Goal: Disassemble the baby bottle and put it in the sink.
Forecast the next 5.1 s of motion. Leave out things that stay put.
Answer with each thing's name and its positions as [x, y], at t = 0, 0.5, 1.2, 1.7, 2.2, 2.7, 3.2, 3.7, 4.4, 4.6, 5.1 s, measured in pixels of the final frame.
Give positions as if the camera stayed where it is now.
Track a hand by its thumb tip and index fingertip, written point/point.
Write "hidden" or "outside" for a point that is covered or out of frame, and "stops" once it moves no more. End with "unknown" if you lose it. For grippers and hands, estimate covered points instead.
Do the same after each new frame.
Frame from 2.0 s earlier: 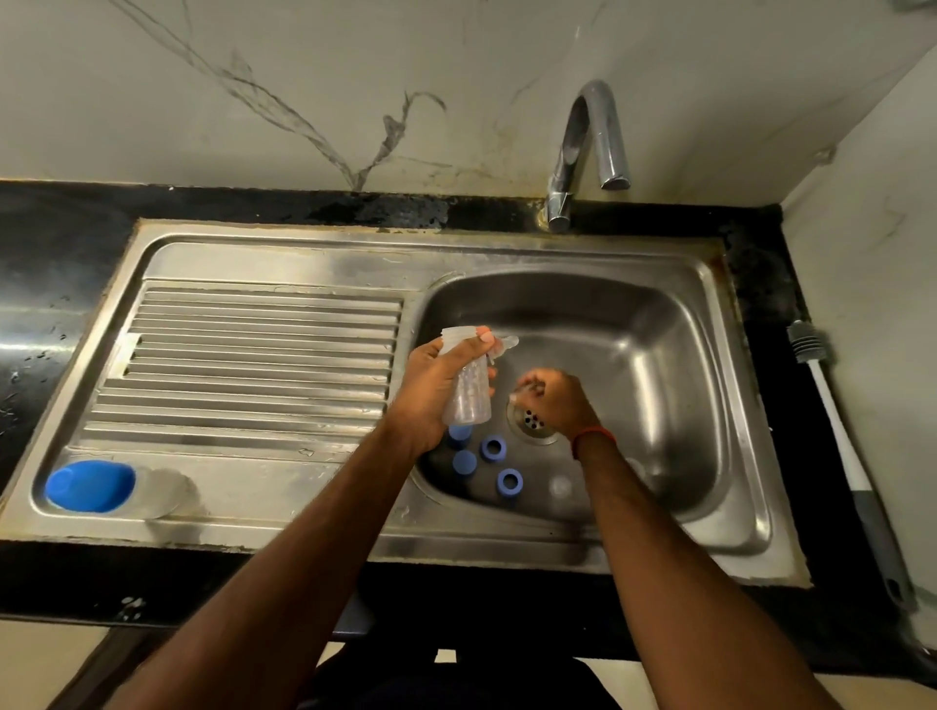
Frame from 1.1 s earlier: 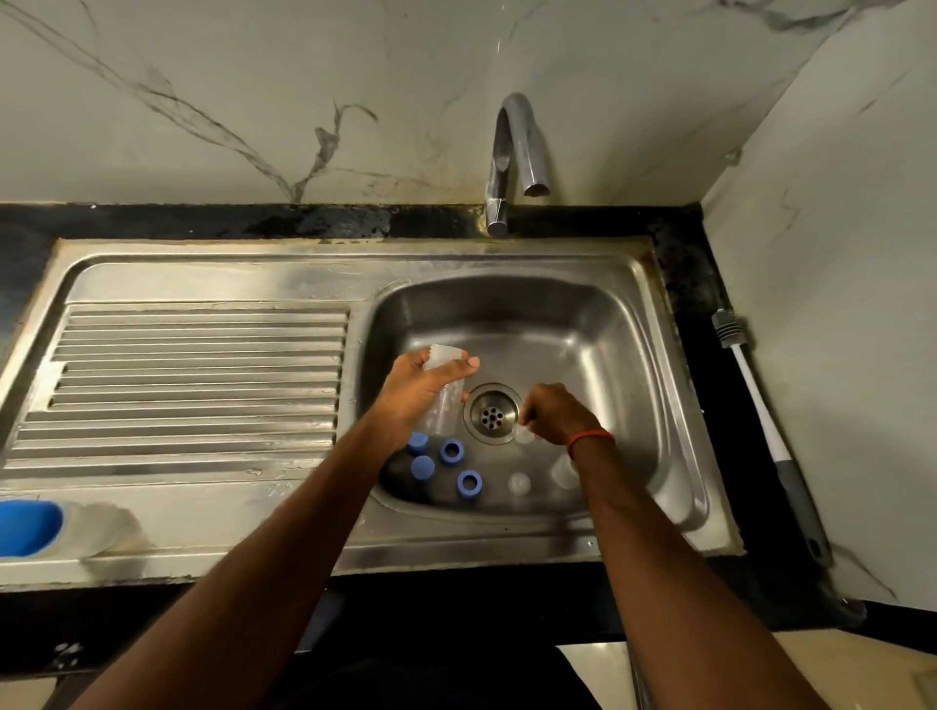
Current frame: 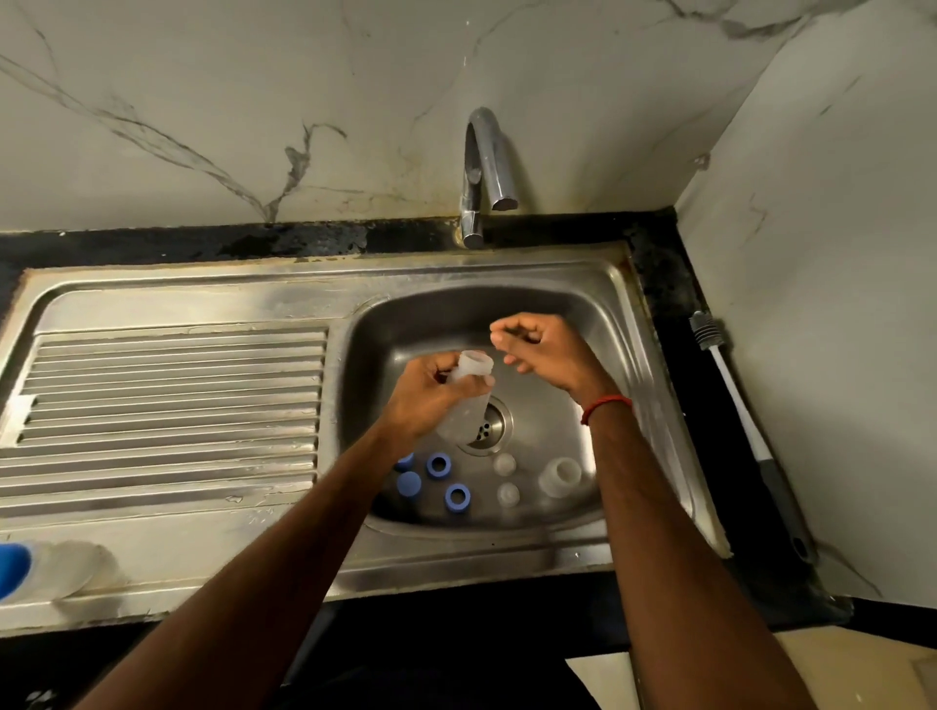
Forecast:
clear narrow baby bottle: [466, 400] [520, 374] [556, 430] stops
clear baby bottle with blue print: [59, 569] [59, 569] [59, 569] [59, 569] [59, 569] [59, 569] hidden hidden [35, 491] [72, 467] [157, 485]
blue dome bottle cap: [13, 569] [13, 569] [13, 569] [13, 569] [13, 569] [13, 569] [10, 563] [6, 556] [4, 469] [41, 455] [68, 507]
left hand: [489, 381]/[487, 362] [532, 389]/[496, 338] [488, 370]/[479, 358] [503, 374]/[491, 355] [444, 386]/[415, 325] [287, 379]/[244, 319] outside outside outside [0, 534]/outside [51, 572]/[76, 489]
right hand: [494, 336]/[492, 329] [517, 375]/[520, 364] [562, 443]/[555, 415] [553, 394]/[556, 353] [440, 362]/[436, 300] [302, 403]/[260, 333] [37, 493]/outside outside outside outside outside/[17, 507]

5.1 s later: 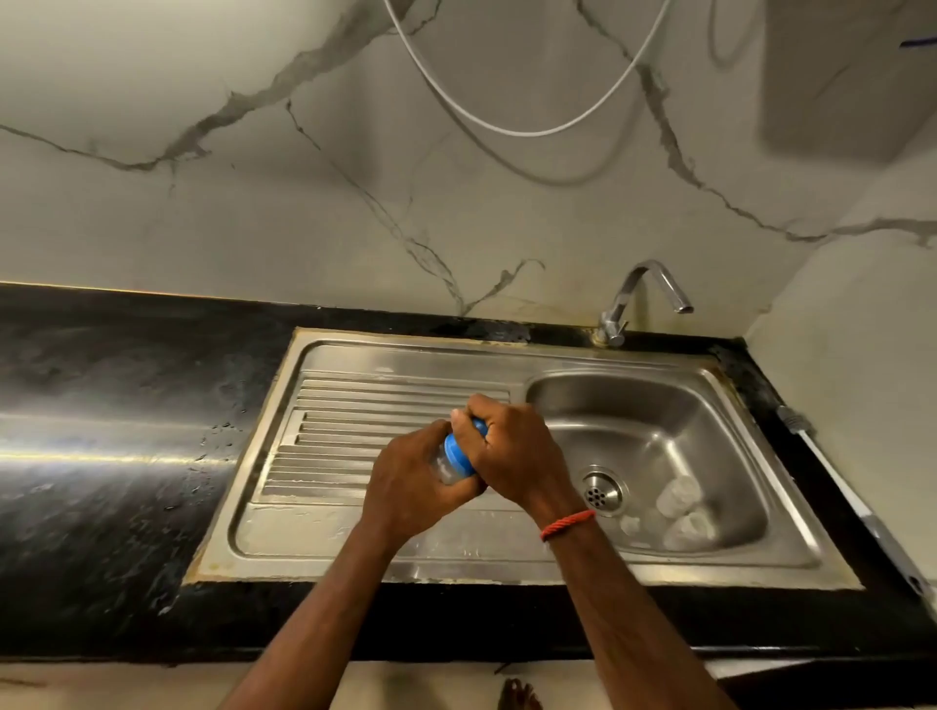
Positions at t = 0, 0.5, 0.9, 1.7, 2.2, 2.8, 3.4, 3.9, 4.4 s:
clear baby bottle with blue print: [445, 467] [474, 438] [509, 423] [498, 428] [504, 436] [528, 432] [556, 425] [555, 440] [570, 437]
blue dome bottle cap: [466, 445] [610, 396] [601, 431] [540, 466] [536, 475] stops
light blue screw ring: hidden [497, 422] [540, 404] [538, 399] [548, 408] [572, 413] [606, 411] [609, 431] [616, 422]
clear silicone bottle nipple: hidden [515, 409] [558, 393] [551, 390] [561, 399] [587, 404] hidden hidden hidden
left hand: [493, 469]/[466, 436] [532, 430]/[503, 411] [570, 416]/[544, 397] [567, 409]/[535, 393] [576, 418]/[544, 401] [597, 436]/[563, 402] [601, 436]/[584, 412] [605, 470]/[601, 456] [589, 438]/[596, 405]
right hand: [457, 410]/[467, 430] [602, 372]/[603, 379] [595, 428]/[597, 414] [554, 475]/[540, 456] [550, 472]/[535, 441] [586, 382]/[579, 392] [606, 400]/[598, 405] [607, 421]/[594, 419] [608, 455]/[609, 450]

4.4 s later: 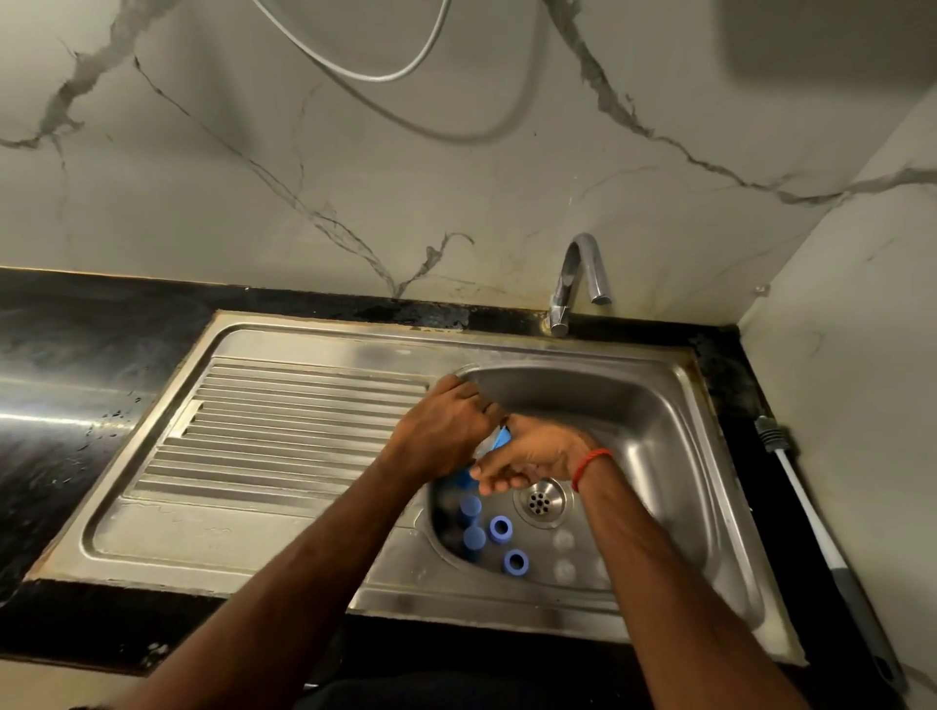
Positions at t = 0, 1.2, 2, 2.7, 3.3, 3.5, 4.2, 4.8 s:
clear baby bottle with blue print: [483, 444] [461, 424] [462, 427] [472, 428] [485, 431] [487, 435] [488, 421] [488, 426]
light blue screw ring: [501, 438] [482, 424] [493, 393] [492, 392] [503, 399] [504, 401] [503, 388] [506, 389]
clear silicone bottle nipple: hidden [507, 419] [517, 391] [512, 391] [518, 398] [519, 402] [518, 389] [517, 382]
left hand: [476, 453]/[487, 415] [466, 465]/[466, 427] [485, 396]/[476, 378] [494, 393]/[486, 383] [513, 393]/[499, 385] [512, 399]/[512, 390] [508, 375]/[513, 370] [506, 373]/[521, 373]
right hand: [474, 480]/[479, 474] [484, 449]/[477, 409] [497, 412]/[503, 376] [514, 394]/[511, 369] [517, 400]/[520, 393] [515, 401]/[520, 395] [515, 391]/[518, 374] [522, 382]/[522, 347]

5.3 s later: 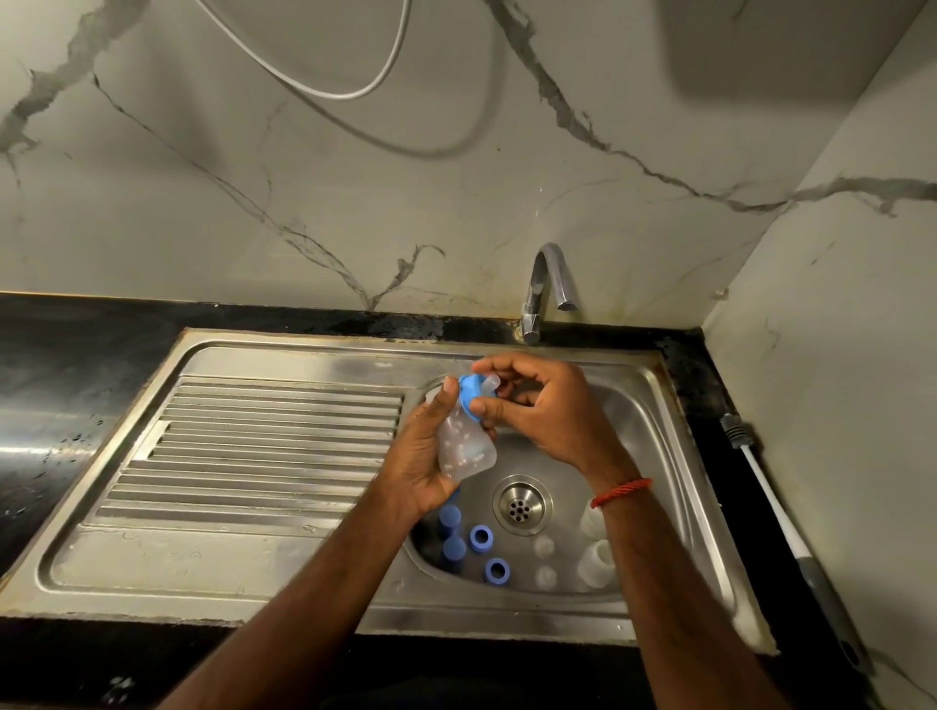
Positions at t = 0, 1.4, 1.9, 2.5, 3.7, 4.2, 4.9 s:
clear baby bottle with blue print: [461, 439] [459, 447] [452, 444] [439, 435] [436, 429] [451, 429] [481, 429]
light blue screw ring: [471, 395] [530, 385] [533, 415] [495, 458] [476, 490] stops
clear silicone bottle nipple: [489, 385] [497, 406] [487, 403] [469, 392] [467, 391] [481, 393] [524, 404]
left hand: [465, 379]/[490, 378] [481, 412]/[474, 404] [474, 409]/[468, 402] [458, 401]/[451, 396] [453, 407]/[451, 399] [470, 406]/[465, 399] [501, 410]/[495, 401]
right hand: [475, 404]/[477, 364] [525, 396]/[535, 366] [518, 392]/[509, 395] [498, 457]/[491, 457] [477, 506]/[481, 480] [492, 459]/[495, 452] [533, 412]/[533, 405]

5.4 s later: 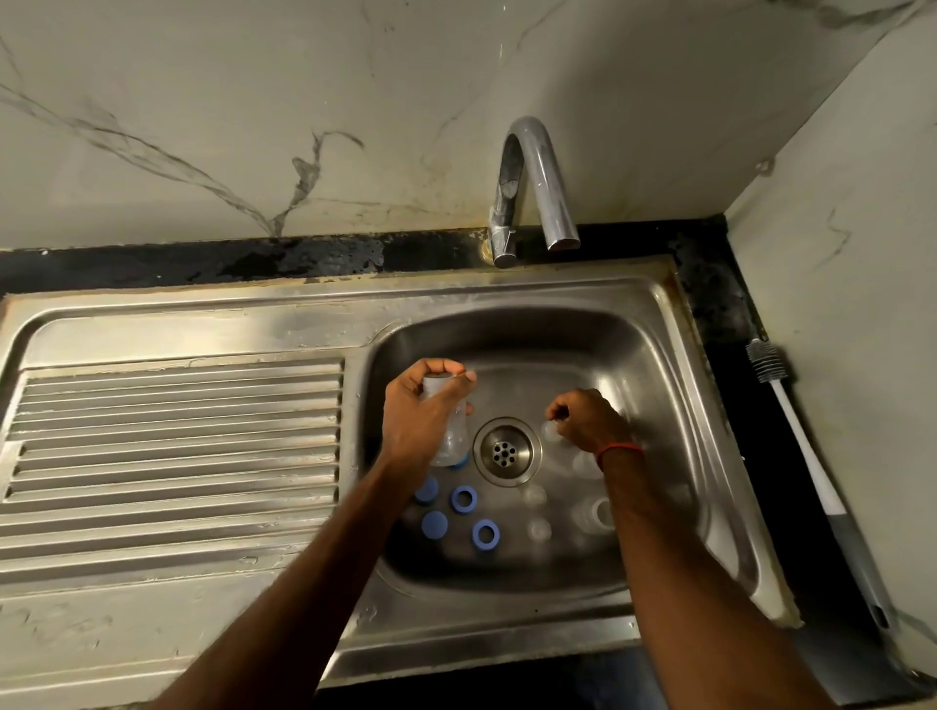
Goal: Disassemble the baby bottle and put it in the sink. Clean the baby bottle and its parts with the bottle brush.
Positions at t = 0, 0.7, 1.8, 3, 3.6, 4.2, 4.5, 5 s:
clear baby bottle with blue print: [447, 420] [464, 420] [577, 385] [594, 424] stops
white and grey bottle brush: [823, 485] [823, 485] [823, 485] [823, 485] [823, 485] [823, 485] [823, 485] [779, 472]
left hand: [468, 378]/[463, 374] [471, 379]/[473, 370] [525, 384]/[497, 336] [523, 390]/[510, 362] [531, 417]/[518, 374] [643, 443]/[634, 399] [717, 456]/[717, 418] [712, 425]/[716, 393]
right hand: [562, 428]/[550, 423] [551, 429]/[543, 400] [577, 397]/[578, 371] [595, 396]/[592, 359] [588, 413]/[594, 369] [717, 449]/[745, 419] [792, 470]/[824, 450] [804, 482]/[809, 456]

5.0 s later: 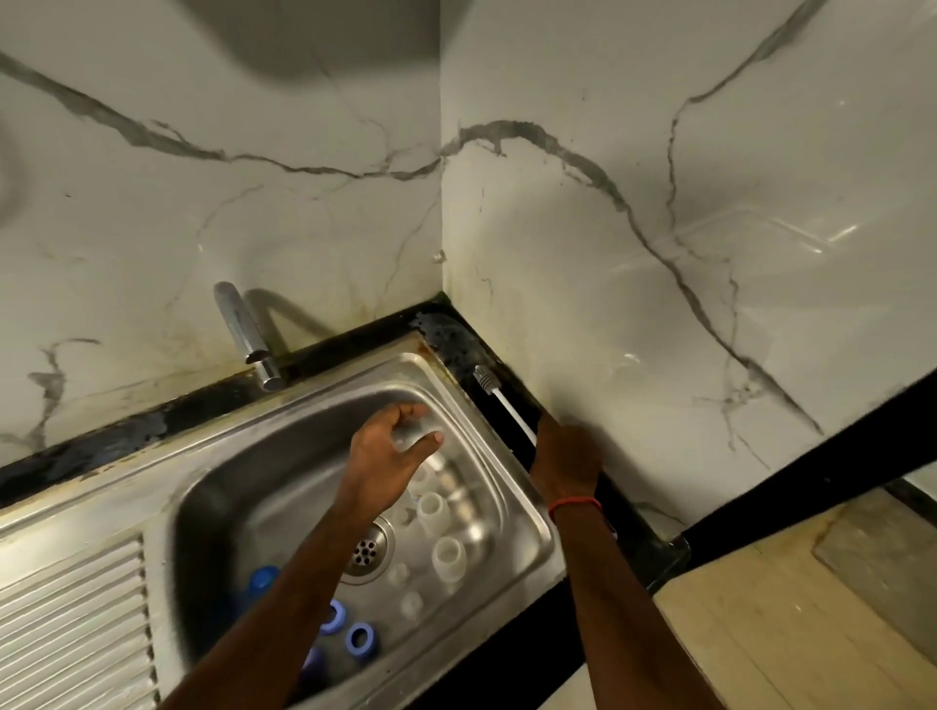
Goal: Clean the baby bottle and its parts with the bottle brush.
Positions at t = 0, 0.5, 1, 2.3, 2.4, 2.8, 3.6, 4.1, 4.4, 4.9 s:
clear narrow baby bottle: [449, 558] [449, 558] [449, 558] [449, 558] [449, 558] [449, 558] [420, 564] [299, 449] [276, 460] [230, 513]
white and grey bottle brush: [548, 451] [449, 417] [407, 422] [441, 430] [447, 433] [439, 448] [407, 438] [398, 426] [409, 429] [411, 448]
left hand: [440, 436]/[429, 413] [344, 430]/[325, 404] [310, 425]/[274, 364] [349, 486]/[349, 473] [379, 514]/[383, 491] [425, 572]/[446, 535] [410, 541]/[413, 533] [269, 436]/[253, 428] [238, 452]/[252, 447] [208, 495]/[220, 484]
right hand: [547, 448]/[545, 429] [438, 423]/[443, 408] [390, 429]/[387, 426] [421, 436]/[421, 433] [427, 438]/[425, 434] [418, 456]/[413, 449] [380, 442]/[375, 439] [377, 436]/[371, 435] [383, 438]/[379, 436] [375, 472]/[375, 463]

